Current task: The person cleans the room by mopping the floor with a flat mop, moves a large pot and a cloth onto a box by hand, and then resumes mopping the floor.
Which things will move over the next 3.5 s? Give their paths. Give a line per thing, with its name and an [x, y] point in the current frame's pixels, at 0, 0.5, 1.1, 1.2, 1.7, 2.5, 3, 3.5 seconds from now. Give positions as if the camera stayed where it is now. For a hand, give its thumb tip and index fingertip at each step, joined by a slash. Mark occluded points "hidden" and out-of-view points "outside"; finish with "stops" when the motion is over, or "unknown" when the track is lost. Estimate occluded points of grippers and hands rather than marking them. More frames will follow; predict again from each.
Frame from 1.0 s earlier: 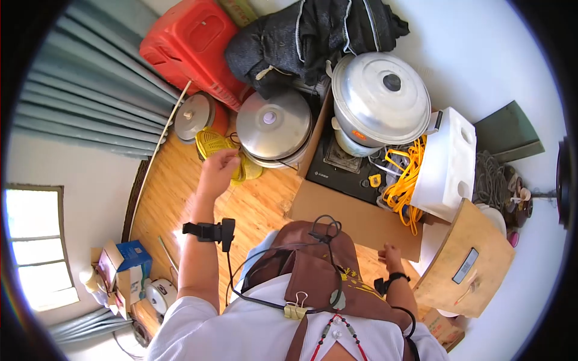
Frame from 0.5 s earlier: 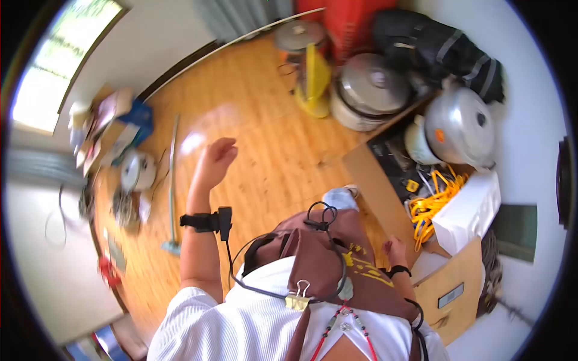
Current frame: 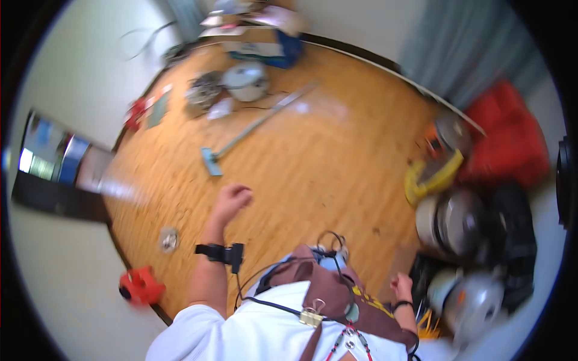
light blue flat mop: [255, 125] [255, 125] [255, 125] [255, 125] [250, 139] [229, 115] [206, 125] [138, 126]
left hand: [250, 191]/[251, 189] [201, 207]/[202, 206] [188, 170]/[190, 171] [194, 173]/[195, 175] [214, 155]/[217, 160] [171, 142]/[173, 142] [152, 93]/[157, 86] [115, 110]/[118, 107]
right hand: [399, 272]/[397, 273] [351, 193]/[350, 194] [267, 133]/[269, 135] [265, 130]/[268, 129] [254, 132]/[254, 131] [228, 114]/[232, 115] [194, 122]/[195, 122] [145, 148]/[144, 146]

